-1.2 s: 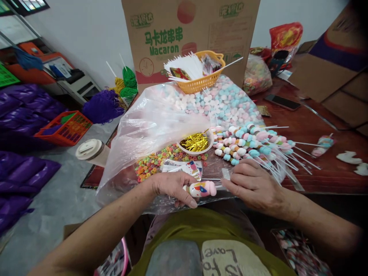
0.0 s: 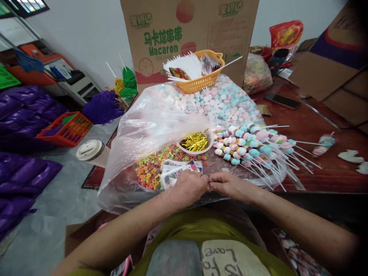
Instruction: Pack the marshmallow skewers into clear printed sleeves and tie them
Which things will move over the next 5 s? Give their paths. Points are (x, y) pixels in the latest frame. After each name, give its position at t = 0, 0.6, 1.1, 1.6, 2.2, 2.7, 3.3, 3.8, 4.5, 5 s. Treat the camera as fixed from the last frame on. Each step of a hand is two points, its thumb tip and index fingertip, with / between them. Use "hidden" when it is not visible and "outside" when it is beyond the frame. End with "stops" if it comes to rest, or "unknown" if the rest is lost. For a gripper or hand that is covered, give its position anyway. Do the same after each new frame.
marshmallow skewer: (198, 185) (187, 193) (193, 175) (185, 198) (201, 192) (163, 181) (175, 186) (168, 186) (174, 187) (176, 186)
clear printed sleeve: (198, 185) (187, 193) (193, 176) (185, 198) (201, 192) (163, 182) (175, 188) (168, 188) (174, 188) (176, 188)
left hand: (204, 186)/(201, 183) (202, 182)/(201, 189) (196, 172)/(196, 179) (200, 189)/(196, 201) (188, 188)/(189, 188) (170, 169)/(173, 174) (179, 172)/(182, 176) (172, 173)/(175, 177) (176, 176)/(180, 177) (180, 172)/(184, 175)
right hand: (210, 184)/(214, 192) (212, 174)/(220, 182) (204, 179)/(201, 175) (199, 178)/(201, 184) (195, 187)/(199, 199) (185, 135)/(187, 133) (198, 142)/(197, 145) (184, 136)/(185, 133) (193, 133)/(194, 139) (193, 163)/(190, 163)

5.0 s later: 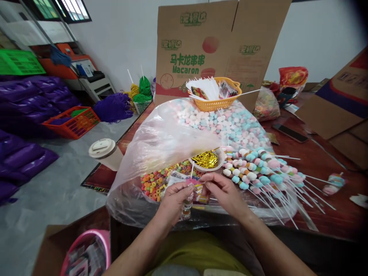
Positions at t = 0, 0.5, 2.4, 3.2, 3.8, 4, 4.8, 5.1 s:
marshmallow skewer: (187, 202) (192, 204) (191, 209) (186, 178) hidden hidden hidden hidden
clear printed sleeve: (187, 204) (191, 205) (190, 211) (186, 177) hidden hidden hidden hidden
clear printed sleeve: hidden hidden hidden hidden (190, 188) (185, 193) (208, 195) (213, 195)
left hand: (194, 188)/(196, 191) (197, 187)/(198, 189) (159, 182)/(176, 188) (196, 198)/(198, 201) (187, 181)/(185, 180) (188, 177)/(190, 179) (208, 201)/(206, 200) (205, 198)/(202, 205)
right hand: (209, 180)/(204, 180) (215, 189)/(213, 195) (196, 197)/(197, 209) (195, 200)/(201, 211) unknown

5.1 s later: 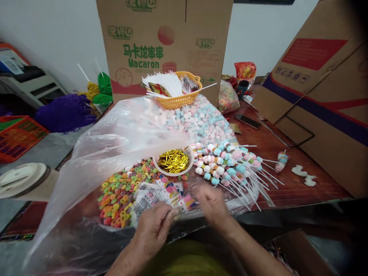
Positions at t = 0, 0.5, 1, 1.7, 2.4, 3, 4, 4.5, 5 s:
clear printed sleeve: (182, 205) (163, 210) (162, 213) (163, 212) (171, 222) (179, 222) (179, 214) (163, 245) (176, 216)
marshmallow skewer: hidden (238, 157) (200, 205) (209, 197) (205, 218) (196, 221) (184, 213) (175, 232) (179, 217)
left hand: (172, 213)/(171, 221) (156, 211)/(163, 205) (155, 214)/(157, 223) (160, 210)/(160, 233) (172, 217)/(163, 235) (188, 247)/(180, 220) (182, 235)/(179, 200) (188, 263)/(181, 247) (177, 221)/(176, 213)
right hand: (201, 184)/(205, 198) (240, 172)/(237, 172) (245, 211)/(232, 210) (246, 213)/(238, 211) (246, 214)/(235, 214) (238, 216)/(229, 219) (207, 212)/(214, 221) (205, 221)/(203, 227) (200, 219)/(202, 226)

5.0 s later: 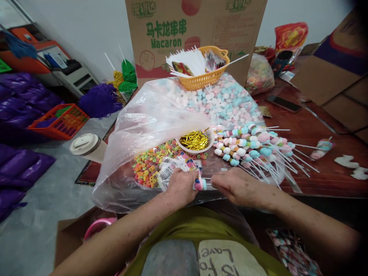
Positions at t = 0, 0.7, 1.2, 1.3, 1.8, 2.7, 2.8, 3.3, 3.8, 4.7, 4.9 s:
clear printed sleeve: (196, 185) (194, 188) (199, 189) (197, 183) (186, 189) (185, 196) (180, 204) (174, 191) (168, 179) (169, 187) (167, 185)
marshmallow skewer: (198, 185) (198, 188) (199, 189) (197, 183) (186, 189) (184, 197) (180, 204) (174, 191) (168, 179) (169, 187) (167, 185)
left hand: (197, 188)/(196, 183) (201, 202)/(198, 195) (212, 199)/(204, 192) (210, 196)/(204, 191) (196, 185)/(197, 183) (194, 190)/(196, 200) (193, 191)/(193, 203) (179, 183)/(181, 187) (173, 173)/(174, 175) (176, 174)/(176, 178) (173, 171)/(174, 174)
right hand: (219, 187)/(220, 193) (233, 188)/(230, 194) (210, 189)/(210, 192) (211, 183)/(211, 186) (207, 171)/(211, 178) (201, 171)/(197, 171) (197, 187)/(187, 182) (189, 171)/(194, 177) (184, 135)/(184, 131) (191, 142)/(193, 138) (196, 137)/(195, 140)

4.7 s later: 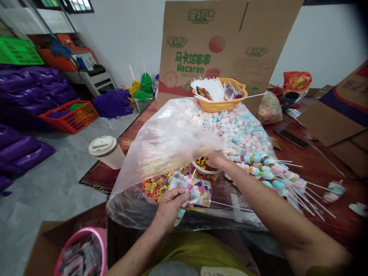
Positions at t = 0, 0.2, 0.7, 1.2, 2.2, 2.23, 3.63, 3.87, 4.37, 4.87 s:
clear printed sleeve: (182, 206) (181, 204) (190, 212) (192, 213) (196, 214) (196, 217) (198, 188) (198, 178) (272, 227) hidden
marshmallow skewer: (182, 206) (181, 204) (190, 211) (192, 211) (196, 214) (196, 217) (198, 190) (198, 181) (271, 229) hidden
gold twist tie: hidden hidden (199, 191) (204, 197) (203, 198) (202, 200) hidden hidden hidden hidden
left hand: (191, 194)/(189, 197) (189, 189)/(188, 193) (196, 196)/(194, 195) (200, 199)/(197, 197) (203, 200)/(201, 208) (204, 202)/(202, 209) unknown
right hand: (203, 160)/(204, 157) (210, 157)/(209, 160) (202, 198)/(199, 192) (210, 197)/(209, 177) (207, 201)/(216, 176) (207, 201)/(217, 176) (204, 206)/(202, 215) (198, 206)/(199, 218) (262, 230)/(252, 221) (267, 225)/(267, 214)

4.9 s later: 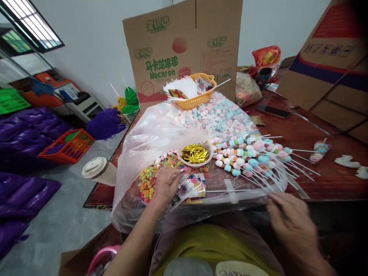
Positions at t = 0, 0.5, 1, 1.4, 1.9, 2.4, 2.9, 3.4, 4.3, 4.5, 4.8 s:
clear printed sleeve: (183, 192) (201, 194) (210, 186) (197, 187) (193, 184) (202, 191) (205, 201) (207, 198) (202, 208) (202, 204) (190, 214)
marshmallow skewer: hidden hidden hidden (261, 144) (224, 176) (221, 188) (217, 197) (213, 197) (213, 205) (210, 203) (208, 201)
left hand: (183, 175)/(184, 177) (201, 200)/(196, 204) (204, 191)/(203, 198) (189, 186)/(196, 182) (186, 186)/(191, 183) (208, 207)/(203, 181) (219, 226)/(212, 213) (217, 209)/(210, 201) (210, 231)/(204, 220) (216, 228)/(209, 215) (219, 223)/(213, 213)
right hand: (252, 198)/(250, 188) (209, 195)/(210, 194) (224, 172)/(231, 186) (279, 155)/(277, 156) (270, 186)/(258, 182) (267, 190)/(255, 188) (258, 185)/(250, 187) (249, 195)/(241, 200) (254, 195)/(244, 198) (247, 197)/(239, 200) (228, 198)/(228, 204)

